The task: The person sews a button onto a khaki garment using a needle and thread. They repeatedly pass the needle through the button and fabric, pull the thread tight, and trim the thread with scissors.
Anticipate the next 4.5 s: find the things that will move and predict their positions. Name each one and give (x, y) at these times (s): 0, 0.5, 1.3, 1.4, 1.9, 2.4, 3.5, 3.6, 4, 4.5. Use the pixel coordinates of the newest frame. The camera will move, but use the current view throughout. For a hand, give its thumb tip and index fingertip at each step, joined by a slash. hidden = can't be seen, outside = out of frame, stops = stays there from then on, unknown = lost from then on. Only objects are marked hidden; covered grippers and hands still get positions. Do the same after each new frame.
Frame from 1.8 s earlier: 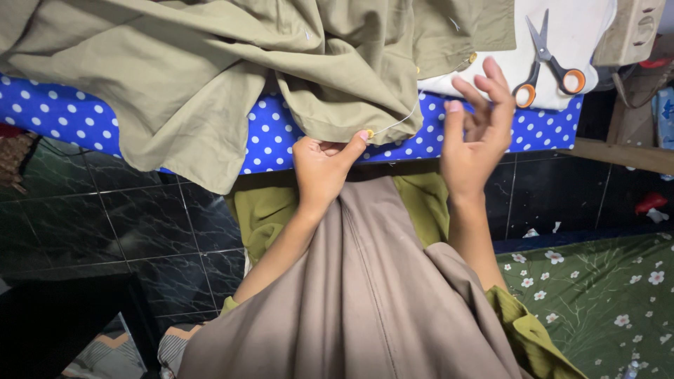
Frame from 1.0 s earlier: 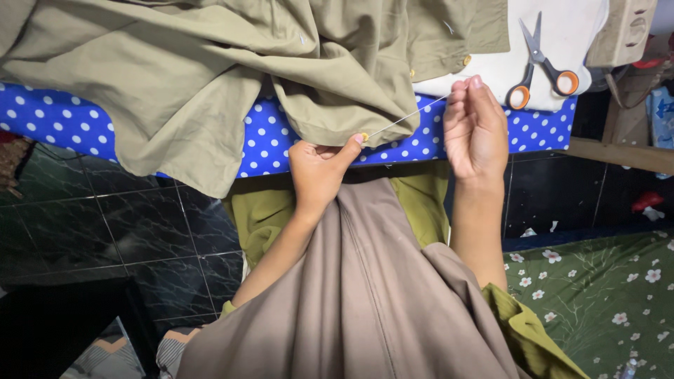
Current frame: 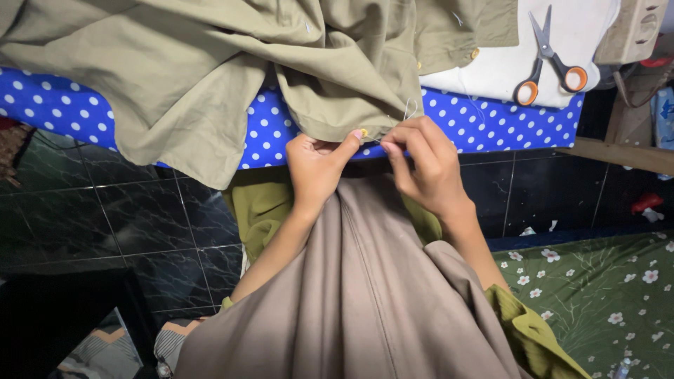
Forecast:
small yellow button: (364, 133) (354, 125) (368, 129) (365, 130) (367, 137) (370, 140) (371, 141) (374, 139) (374, 145) (372, 149)
needle with white thread: (383, 138) (407, 130) (443, 83) (427, 99) (379, 139) (378, 142) (380, 137) (392, 138) (386, 147) (387, 153)
left hand: (358, 130)/(354, 119) (350, 122)/(342, 114) (365, 121)/(361, 112) (362, 122)/(355, 111) (363, 134)/(356, 122) (369, 135)/(362, 129) (366, 138)/(363, 129) (365, 140)/(365, 133) (364, 145)/(362, 134) (360, 149)/(363, 138)
right hand: (387, 142)/(390, 138) (420, 133)/(422, 135) (471, 80)/(469, 65) (434, 123)/(430, 111) (386, 148)/(385, 140) (384, 150)/(384, 144) (383, 149)/(390, 138) (393, 164)/(405, 159) (384, 158)/(380, 145) (380, 150)/(380, 143)

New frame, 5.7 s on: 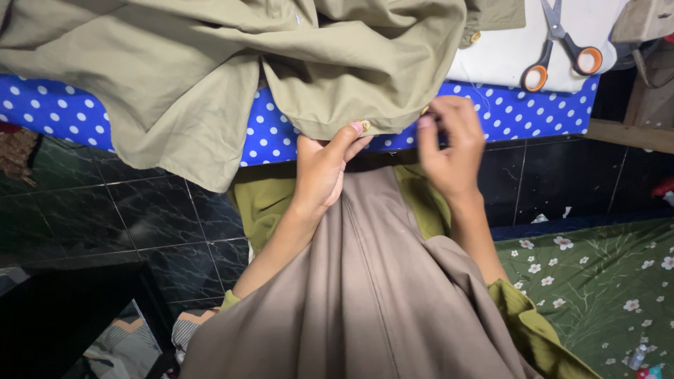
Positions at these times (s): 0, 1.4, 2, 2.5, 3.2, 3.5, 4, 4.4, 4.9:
small yellow button: (364, 126) (381, 133) stops
needle with white thread: (427, 113) (431, 119) (424, 141) (386, 143) (385, 143) (385, 142) (388, 141) (387, 141) (398, 132)
left hand: (358, 118)/(357, 100) (370, 128)/(368, 109) (373, 129)/(367, 117) stops
right hand: (427, 117)/(430, 100) (440, 117)/(441, 122) (434, 140)/(437, 137) (388, 144)/(394, 139) (388, 143)/(393, 140) (387, 142)/(394, 140) (392, 141)/(397, 139) (390, 142)/(396, 140) (399, 141)/(413, 131)

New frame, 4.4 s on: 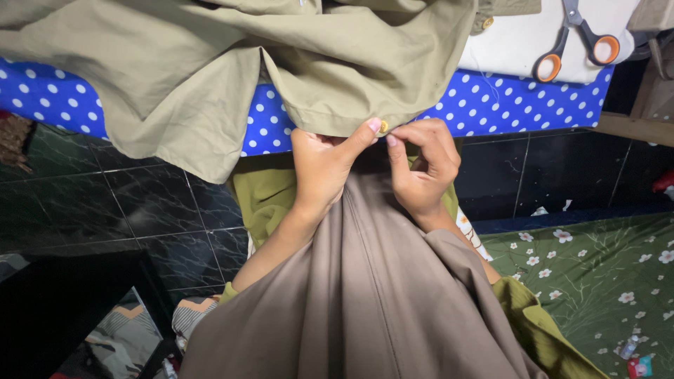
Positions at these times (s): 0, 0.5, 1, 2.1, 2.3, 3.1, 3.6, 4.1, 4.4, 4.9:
khaki garment: (283, 31) (281, 31) (284, 33) (284, 34) (282, 36) (281, 35) (281, 34) (279, 43) stops
small yellow button: (382, 126) (382, 123) hidden (375, 116) (373, 114) (373, 108) (380, 121) (382, 107) (382, 117) (383, 120)
needle with white thread: (389, 134) (400, 124) (382, 123) (384, 112) (380, 114) (422, 123) (435, 97) (399, 95) (402, 109) (394, 118)
left hand: (373, 124)/(367, 112) (372, 122)/(367, 110) (368, 123)/(363, 108) (364, 110)/(360, 99) (365, 114)/(359, 101) (364, 108)/(350, 87) (372, 120)/(363, 102) (379, 109)/(367, 96) (374, 119)/(365, 104) (377, 122)/(370, 111)
right hand: (391, 134)/(398, 132) (401, 133)/(416, 123) (383, 127)/(387, 122) (387, 118)/(387, 108) (381, 117)/(387, 110) (430, 123)/(433, 127) (420, 88)/(449, 64) (444, 72)/(454, 45) (421, 122)/(422, 107) (404, 131)/(401, 122)

